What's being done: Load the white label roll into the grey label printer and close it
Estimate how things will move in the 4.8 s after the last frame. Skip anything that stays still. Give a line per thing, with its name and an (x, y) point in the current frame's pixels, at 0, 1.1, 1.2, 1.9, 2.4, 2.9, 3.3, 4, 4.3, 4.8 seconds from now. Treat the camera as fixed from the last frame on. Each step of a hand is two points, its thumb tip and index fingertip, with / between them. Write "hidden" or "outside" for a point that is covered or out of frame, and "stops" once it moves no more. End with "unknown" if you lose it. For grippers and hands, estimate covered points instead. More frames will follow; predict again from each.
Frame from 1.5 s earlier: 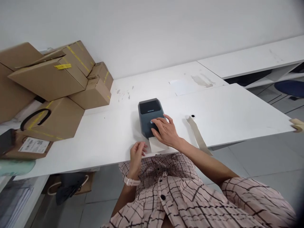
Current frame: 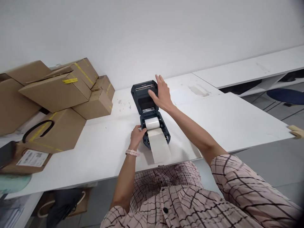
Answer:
large white label roll: (152, 124) (176, 114) (175, 115) stops
small paper roll with black core: (193, 127) (193, 127) (193, 127) (182, 118) (151, 127) (151, 129) stops
right hand: (150, 93)/(154, 78) (176, 117)/(173, 104) (175, 119)/(173, 106) (184, 126)/(175, 122) (154, 129)/(149, 126) (156, 137)/(151, 137) (154, 140)/(151, 139) (156, 143)/(152, 140) (156, 143)/(153, 141) (157, 142)/(153, 136)

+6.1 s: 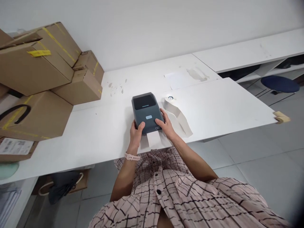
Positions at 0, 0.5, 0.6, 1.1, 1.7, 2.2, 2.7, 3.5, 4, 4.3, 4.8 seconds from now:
grey label printer: (147, 114) (147, 114) (147, 115) (147, 115) (145, 105) (143, 102) stops
large white label roll: (170, 102) (170, 102) (170, 102) (170, 102) (170, 102) (170, 102) (170, 102) (170, 102) (169, 101) (167, 92) (144, 108)
small paper roll with black core: (147, 115) (147, 115) (147, 115) (147, 115) (147, 115) (147, 115) (144, 115) (186, 106) (179, 107) stops
left hand: (144, 122)/(140, 117) (158, 135)/(156, 138) (158, 136)/(155, 140) (137, 127)/(133, 120) (132, 110)/(129, 107) (140, 114)/(136, 114) (136, 116)/(137, 114) stops
right hand: (155, 119)/(160, 108) (156, 118)/(161, 108) (155, 119)/(159, 108) (151, 127)/(150, 119) (152, 82)/(154, 70) (150, 101)/(142, 100) (147, 115)/(143, 116) (186, 109)/(183, 106) (173, 105)/(167, 95) (165, 93)/(162, 85) (145, 117)/(139, 107)

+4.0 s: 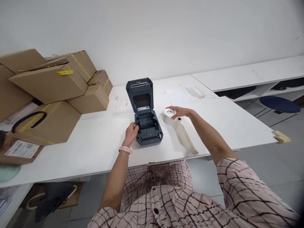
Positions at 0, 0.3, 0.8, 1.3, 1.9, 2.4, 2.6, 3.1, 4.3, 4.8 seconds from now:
grey label printer: (145, 113) (145, 114) (146, 114) (145, 114) (146, 114) (145, 113) (145, 114) (144, 113) (148, 125) (148, 124)
large white label roll: (169, 115) (166, 107) (145, 120) (146, 123) stops
left hand: (138, 126)/(138, 124) (138, 125)/(138, 124) (138, 125)/(138, 124) (137, 125)/(138, 124) (138, 125)/(138, 123) (139, 125)/(137, 124) (138, 125)/(137, 124) (146, 131)/(137, 124) (142, 134)/(138, 128) (141, 135)/(138, 130)
right hand: (173, 119)/(167, 110) (164, 108)/(163, 101) (145, 128)/(141, 119) (143, 129)/(139, 119) (146, 144)/(144, 136) (147, 145)/(144, 136) (147, 145)/(143, 136) (161, 89)/(159, 82) (156, 129)/(159, 121) (156, 129)/(159, 121)

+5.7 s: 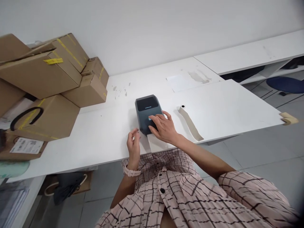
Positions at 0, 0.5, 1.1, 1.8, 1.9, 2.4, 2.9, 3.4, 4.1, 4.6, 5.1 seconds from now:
grey label printer: (149, 115) (150, 116) (147, 107) (147, 103) stops
large white label roll: (148, 112) (148, 112) (148, 112) (148, 112) (147, 113) (168, 99) (169, 105) stops
small paper roll with black core: (182, 108) (182, 108) (182, 108) (182, 108) (182, 108) (182, 108) (182, 108) (174, 99) (147, 116) stops
left hand: (137, 133)/(137, 129) (138, 126)/(135, 120) (132, 111)/(131, 106) (139, 118)/(139, 116) (139, 118)/(139, 116) (139, 118)/(139, 116) (139, 118)/(139, 116) (139, 118)/(140, 116) (141, 117)/(140, 115) (143, 116)/(139, 115) (144, 115)/(139, 115)
right hand: (151, 125)/(148, 119) (167, 124)/(164, 115) (155, 95)/(159, 79) (148, 115)/(139, 104) (149, 118)/(138, 107) (170, 104)/(160, 88) (182, 105)/(177, 92) (177, 106)/(168, 101) (150, 119)/(147, 118) (152, 127)/(149, 126) (152, 128)/(147, 126)

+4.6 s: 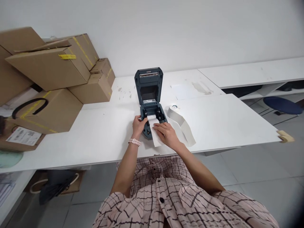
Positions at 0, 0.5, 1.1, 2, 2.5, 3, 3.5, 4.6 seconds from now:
grey label printer: (151, 106) (151, 106) (152, 106) (155, 117) (154, 118) (156, 118) (156, 115) (151, 107)
left hand: (147, 118)/(142, 117) (147, 118)/(143, 117) (156, 135)/(142, 123) (152, 124)/(148, 118) (150, 136)/(147, 137) (156, 140)/(154, 148) (142, 126)/(141, 118) (142, 119)/(139, 110)
right hand: (156, 129)/(152, 128) (156, 131)/(151, 129) (164, 70)/(162, 66) (163, 123)/(166, 112) (164, 123)/(166, 113) (162, 126)/(161, 115) (168, 126)/(169, 112) (153, 120)/(148, 120)

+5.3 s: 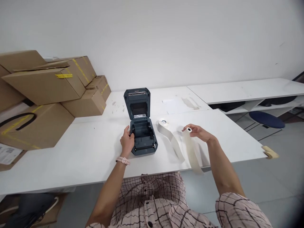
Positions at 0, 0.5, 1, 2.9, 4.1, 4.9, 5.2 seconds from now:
grey label printer: (141, 122) (141, 122) (141, 122) (141, 133) stops
large white label roll: (163, 125) (163, 125) (144, 122) hidden hidden hidden hidden
small paper roll with black core: (188, 132) (180, 134) stops
left hand: (132, 134)/(129, 126) (132, 134)/(129, 125) (132, 135)/(129, 125) (127, 143)/(126, 137) (146, 158)/(145, 162) (129, 146)/(129, 138) (123, 136)/(127, 128)
right hand: (188, 135)/(184, 131) (173, 129)/(166, 118) (146, 131)/(141, 122) (150, 133)/(149, 124) (151, 139)/(156, 130) (156, 146)/(158, 135) (157, 134)/(155, 124)

